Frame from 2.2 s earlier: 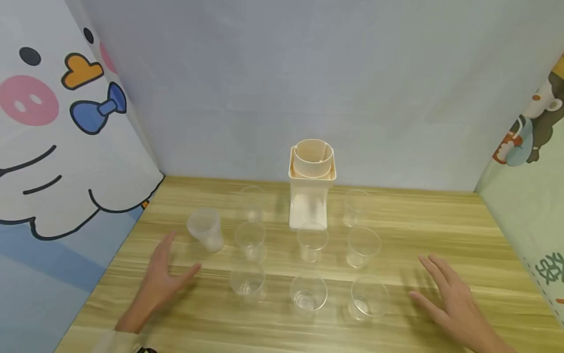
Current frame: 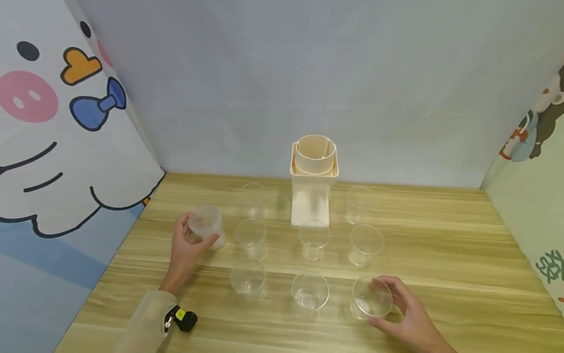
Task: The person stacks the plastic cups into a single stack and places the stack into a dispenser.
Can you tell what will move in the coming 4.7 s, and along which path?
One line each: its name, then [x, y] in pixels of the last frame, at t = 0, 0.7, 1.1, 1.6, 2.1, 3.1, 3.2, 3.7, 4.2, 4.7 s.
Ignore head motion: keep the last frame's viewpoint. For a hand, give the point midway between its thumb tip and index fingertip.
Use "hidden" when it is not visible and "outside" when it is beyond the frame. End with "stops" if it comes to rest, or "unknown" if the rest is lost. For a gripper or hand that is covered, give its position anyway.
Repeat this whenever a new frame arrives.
clear plastic cup: [370, 299] [371, 296] [372, 293] [368, 291] [362, 286] [340, 268] [337, 265] [318, 253] [303, 244] [293, 236]
right hand: [362, 292] [364, 289] [363, 286] [361, 285] [355, 279] [333, 262] [330, 260] [314, 249] [300, 240] [290, 234]

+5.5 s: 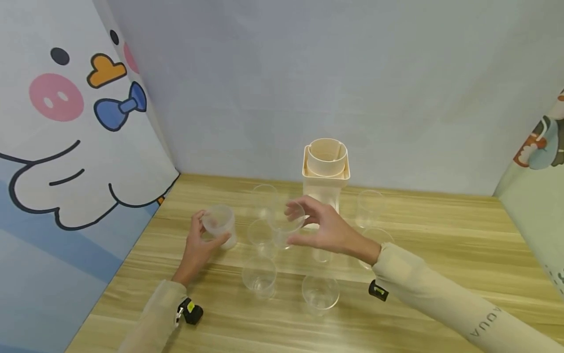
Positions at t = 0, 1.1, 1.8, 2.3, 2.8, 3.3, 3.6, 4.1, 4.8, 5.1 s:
clear plastic cup: [285, 223] [257, 205] [235, 198] [223, 197] [217, 198] [213, 202] [213, 207] [214, 214] [216, 221] [217, 223]
right hand: [284, 221] [257, 204] [237, 194] [224, 190] [217, 191] [215, 193] [214, 196] [216, 202] [212, 207] [215, 209]

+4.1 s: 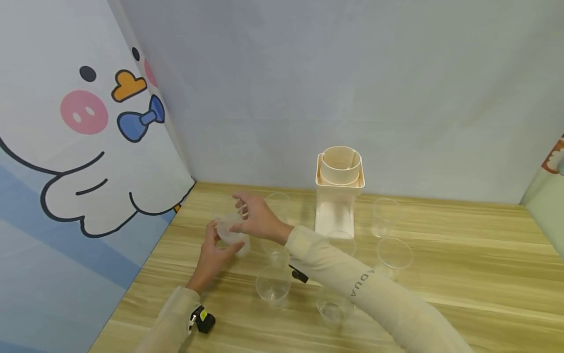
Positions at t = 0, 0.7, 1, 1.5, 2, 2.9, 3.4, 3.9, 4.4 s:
clear plastic cup: [228, 222] [230, 229] [231, 230] stops
right hand: [231, 209] [227, 215] [230, 217] [232, 221] [233, 218] [241, 219] [250, 219] [262, 222] [280, 221]

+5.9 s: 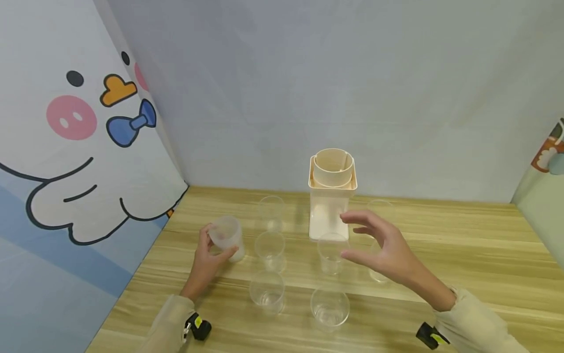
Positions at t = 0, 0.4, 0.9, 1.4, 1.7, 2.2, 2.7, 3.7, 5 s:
clear plastic cup: [385, 261] [385, 261] [385, 261] [385, 261] [385, 261] [385, 261] [386, 261] [394, 258] [370, 247]
right hand: [336, 231] [353, 233] [371, 237] [383, 242] [385, 248] [381, 253] [376, 255] [385, 249] [363, 237]

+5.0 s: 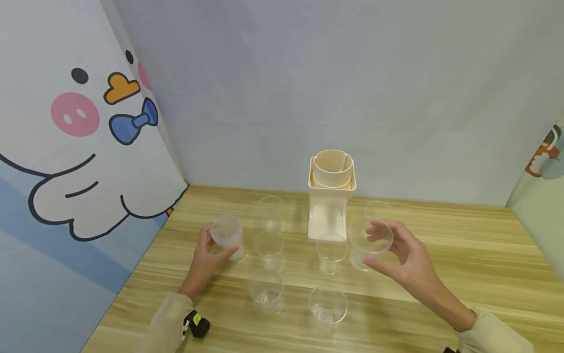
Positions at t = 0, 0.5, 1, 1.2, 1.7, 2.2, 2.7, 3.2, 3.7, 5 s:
clear plastic cup: [369, 243] [356, 237] [347, 233] [342, 230] [331, 227] [322, 224] [313, 221] [298, 218] [285, 217] [253, 212]
right hand: [361, 236] [347, 231] [340, 226] [335, 225] [325, 222] [317, 220] [308, 217] [294, 216] [282, 213] [253, 207]

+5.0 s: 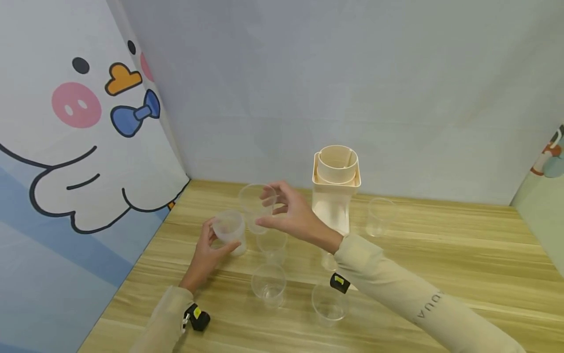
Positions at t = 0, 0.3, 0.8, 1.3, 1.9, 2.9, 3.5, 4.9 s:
clear plastic cup: [257, 207] [249, 206] [236, 204] [230, 202] [226, 204] [224, 219] [227, 226] [230, 228]
right hand: [257, 202] [251, 201] [240, 196] [232, 194] [227, 196] [225, 207] [226, 212] [236, 213]

